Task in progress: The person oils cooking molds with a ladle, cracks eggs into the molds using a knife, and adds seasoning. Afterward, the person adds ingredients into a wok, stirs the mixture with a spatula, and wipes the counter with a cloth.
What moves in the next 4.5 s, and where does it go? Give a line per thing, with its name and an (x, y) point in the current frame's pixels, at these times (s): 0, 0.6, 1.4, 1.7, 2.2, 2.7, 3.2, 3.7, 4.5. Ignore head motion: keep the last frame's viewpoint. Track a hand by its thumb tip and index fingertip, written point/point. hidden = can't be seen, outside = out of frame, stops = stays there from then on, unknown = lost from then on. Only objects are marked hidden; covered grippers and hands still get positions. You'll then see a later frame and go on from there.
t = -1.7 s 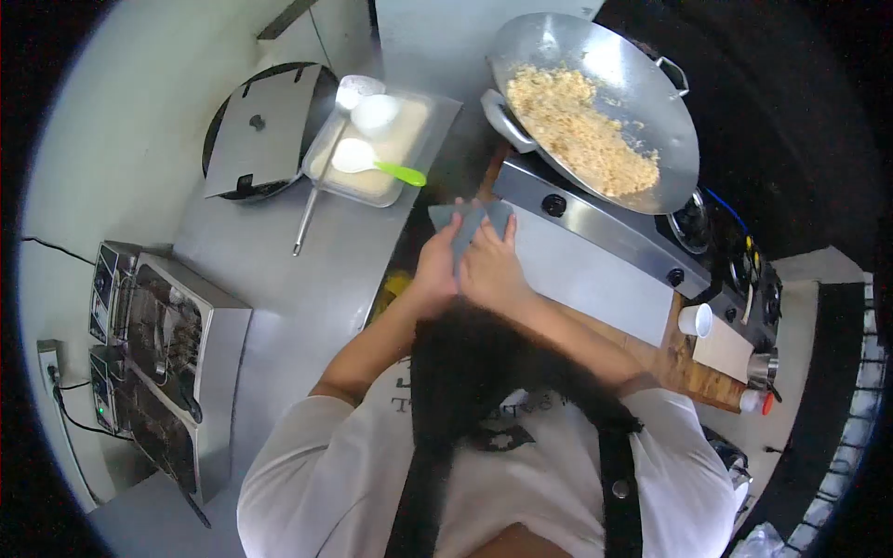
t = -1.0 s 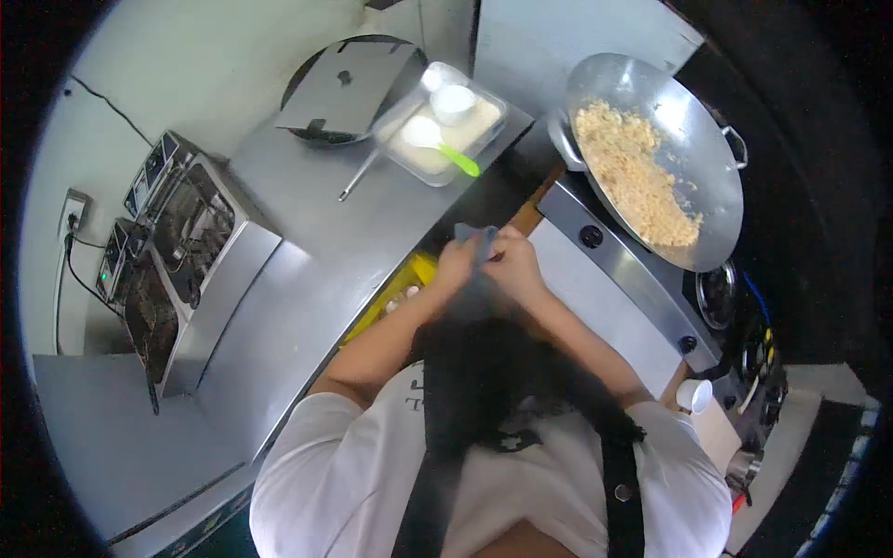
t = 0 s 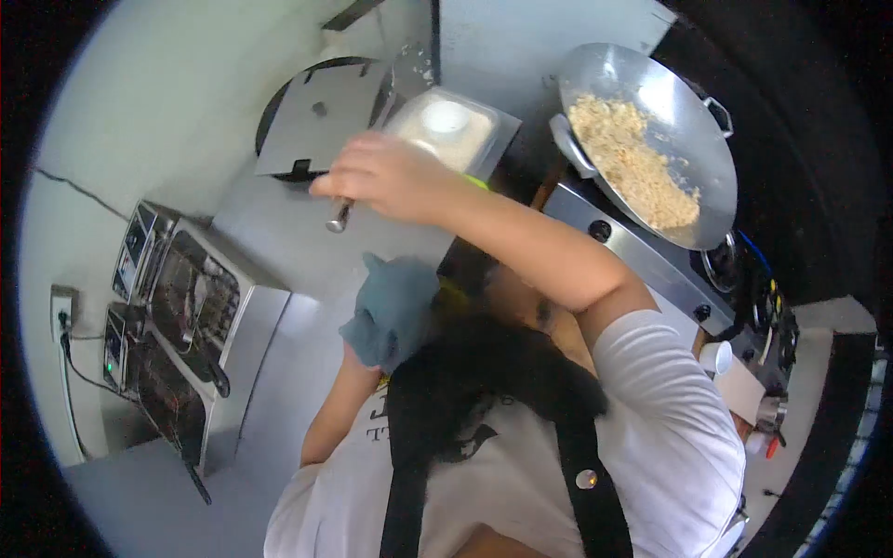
blue-grey cloth: (391, 310) (572, 173) (595, 172) (591, 173) (585, 167) (586, 164) (585, 166) (580, 162) (579, 151)
long metal spatula: (360, 188) (728, 225) (722, 265) (678, 213) (708, 227) (686, 201) (680, 231) (693, 184) (756, 163)
left hand: (375, 292)/(397, 269) (567, 145)/(582, 147) (591, 150)/(605, 148) (589, 150)/(600, 150) (581, 142)/(591, 141) (581, 131)/(595, 139) (583, 134)/(597, 139) (580, 137)/(588, 136) (575, 121)/(585, 124)
right hand: (358, 190)/(332, 186) (757, 238)/(762, 236) (763, 318)/(760, 288) (704, 251)/(701, 231) (741, 279)/(737, 251) (710, 237)/(702, 219) (715, 270)/(710, 247) (748, 204)/(739, 186) (806, 142)/(800, 139)

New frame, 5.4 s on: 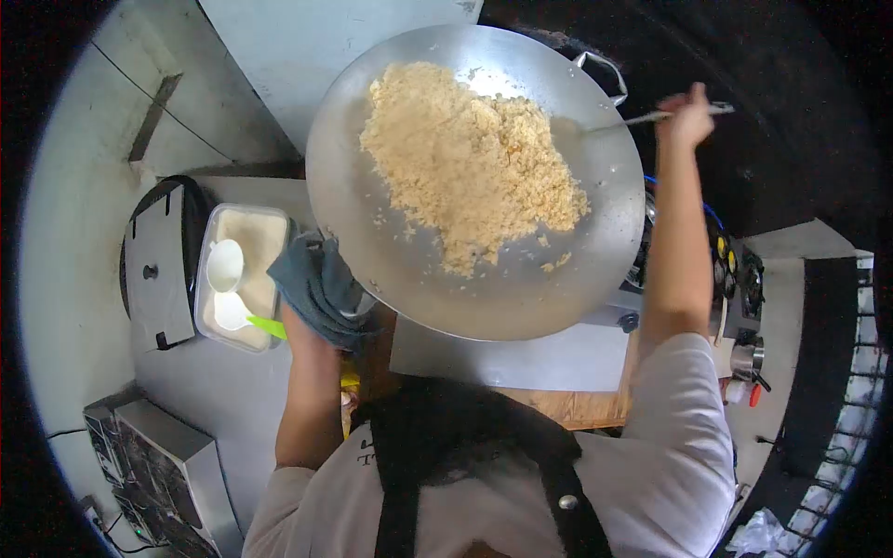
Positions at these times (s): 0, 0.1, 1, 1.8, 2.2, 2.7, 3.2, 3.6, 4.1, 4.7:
blue-grey cloth: (321, 286) (321, 285) (319, 276) (321, 282) (322, 283) (308, 274) (305, 262) (311, 264) (311, 270) (316, 272)
long metal spatula: (635, 121) (592, 117) (537, 300) (683, 244) (590, 185) (565, 105) (572, 77) (546, 153) (553, 300) (458, 505)
large steel wok with fried rice: (476, 181) (474, 185) (479, 200) (468, 199) (464, 196) (453, 186) (456, 183) (461, 191) (470, 205) (462, 208)
left hand: (294, 257)/(312, 239) (295, 252)/(314, 234) (292, 244)/(315, 228) (301, 256)/(318, 234) (305, 254)/(319, 238) (294, 247)/(311, 231) (288, 236)/(306, 220) (290, 237)/(309, 220) (292, 243)/(314, 226) (300, 245)/(312, 227)
right hand: (697, 83)/(685, 96) (651, 76)/(644, 92) (522, 273)/(533, 301) (774, 227)/(745, 243) (655, 135)/(642, 162) (615, 61)/(618, 87) (632, 27)/(635, 50) (612, 110)/(625, 139) (596, 337)/(608, 335) (430, 527)/(480, 527)

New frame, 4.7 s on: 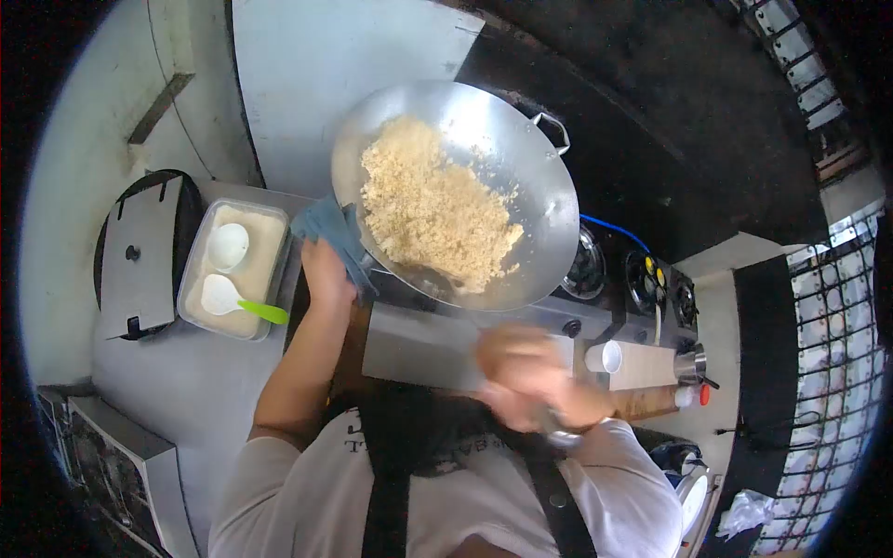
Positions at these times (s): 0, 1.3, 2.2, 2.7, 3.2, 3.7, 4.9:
long metal spatula: (495, 349) (528, 108) (526, 179) (552, 218) (536, 186) (559, 163) (582, 266)
right hand: (476, 378)/(513, 379) (580, 73)/(574, 83) (569, 182)/(571, 194) (625, 200)/(612, 219) (583, 164)/(575, 167) (609, 134)/(602, 135) (678, 279)/(656, 291)

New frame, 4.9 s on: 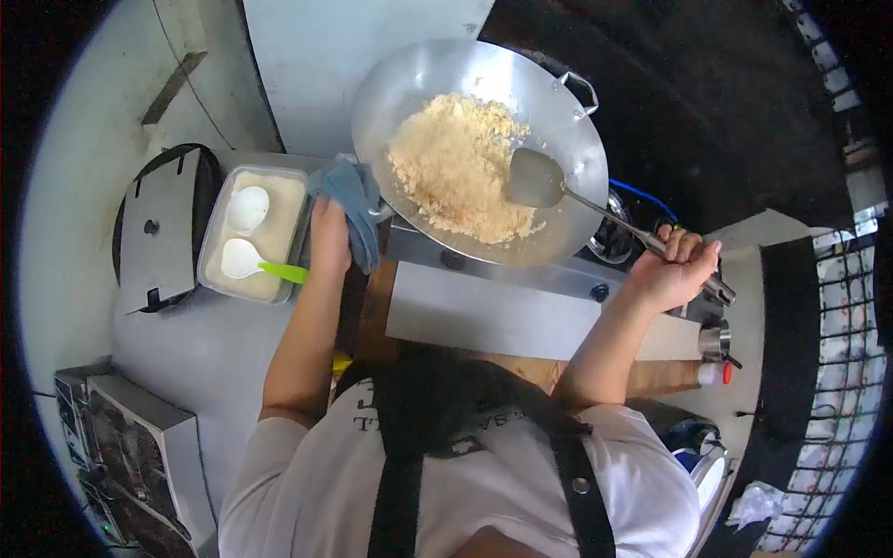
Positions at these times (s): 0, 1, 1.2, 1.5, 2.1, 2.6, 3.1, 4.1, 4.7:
blue-grey cloth: (349, 202) (405, 334) (390, 346) (364, 350) (381, 336) (375, 327) (379, 331) (384, 455) (371, 456)
long metal spatula: (614, 219) (586, 258) stops
left hand: (342, 182)/(349, 174) (435, 337)/(443, 318) (421, 353)/(426, 322) (396, 356)/(398, 326) (415, 348)/(423, 334) (403, 340)/(418, 327) (412, 342)/(422, 331) (342, 443)/(349, 431) (371, 443)/(365, 429)
right hand: (712, 239)/(689, 249) (501, 259)/(502, 249) (462, 193)/(467, 182) (443, 206)/(453, 179) (448, 206)/(458, 180) (447, 206)/(459, 184) (479, 188)/(507, 177) (353, 459)/(346, 438) (341, 434)/(342, 419)

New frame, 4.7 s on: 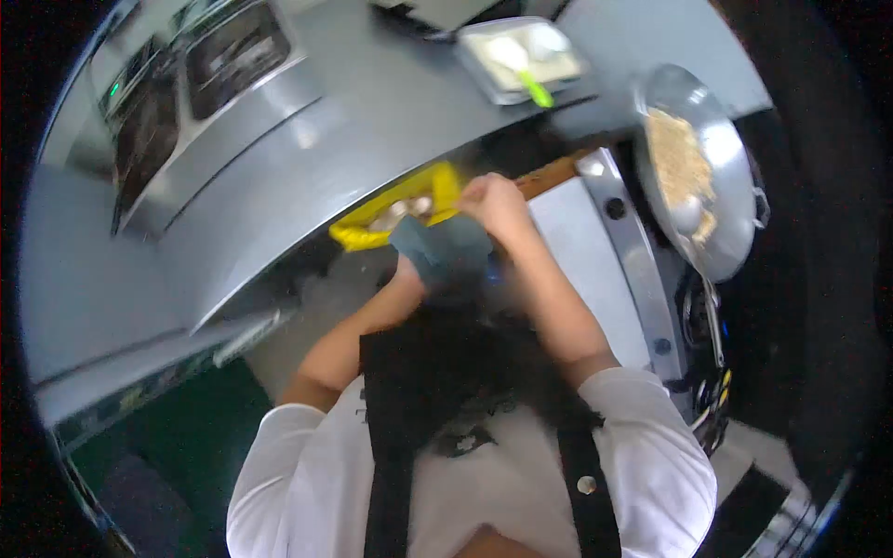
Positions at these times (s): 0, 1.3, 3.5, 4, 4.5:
blue-grey cloth: (442, 251) (636, 199) (537, 214) (623, 186) (622, 168)
long metal spatula: (707, 286) (707, 286) (707, 286) (707, 286) (752, 292)
left hand: (460, 239)/(467, 227) (656, 215)/(655, 212) (561, 216)/(560, 209) (612, 135)/(653, 152) (618, 119)/(645, 132)
right hand: (459, 201)/(472, 194) (661, 171)/(669, 165) (615, 161)/(623, 165) (718, 369)/(739, 364) (771, 331)/(766, 325)

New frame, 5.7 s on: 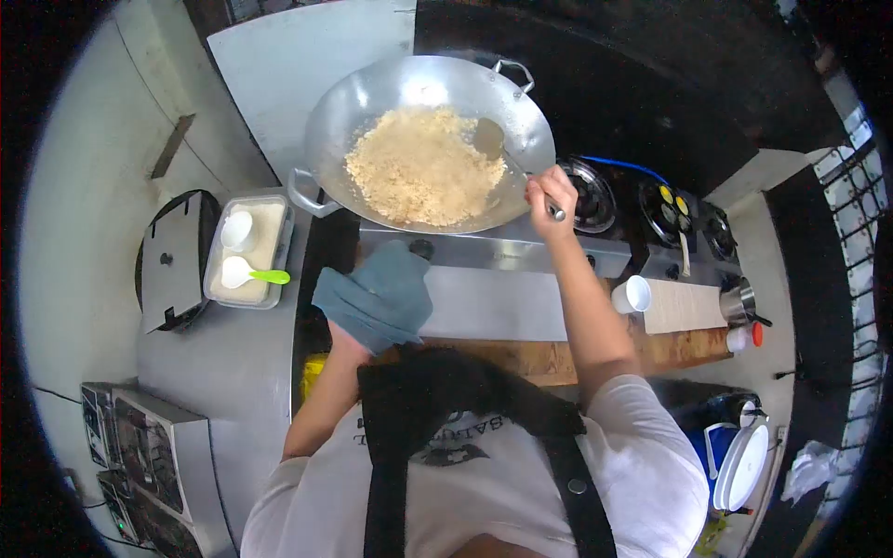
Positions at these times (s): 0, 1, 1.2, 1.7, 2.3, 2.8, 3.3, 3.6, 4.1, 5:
blue-grey cloth: (374, 296) (376, 298) (375, 299) (374, 304) (372, 309) (367, 304) (367, 305) (367, 307) (377, 449) (371, 513)
long metal spatula: (520, 169) (541, 165) (538, 180) (544, 187) (466, 197) (468, 215) (469, 206) (469, 199) (416, 350) (365, 412)
left hand: (350, 280)/(379, 258) (392, 299)/(390, 269) unknown
right hand: (535, 181)/(535, 183) (565, 182)/(560, 190) (572, 187)/(565, 195) (604, 200)/(593, 198) (515, 205)/(505, 214) (543, 214)/(529, 220) (545, 205)/(532, 209) (575, 201)/(561, 207) (479, 326)/(472, 337) (393, 430)/(395, 432)

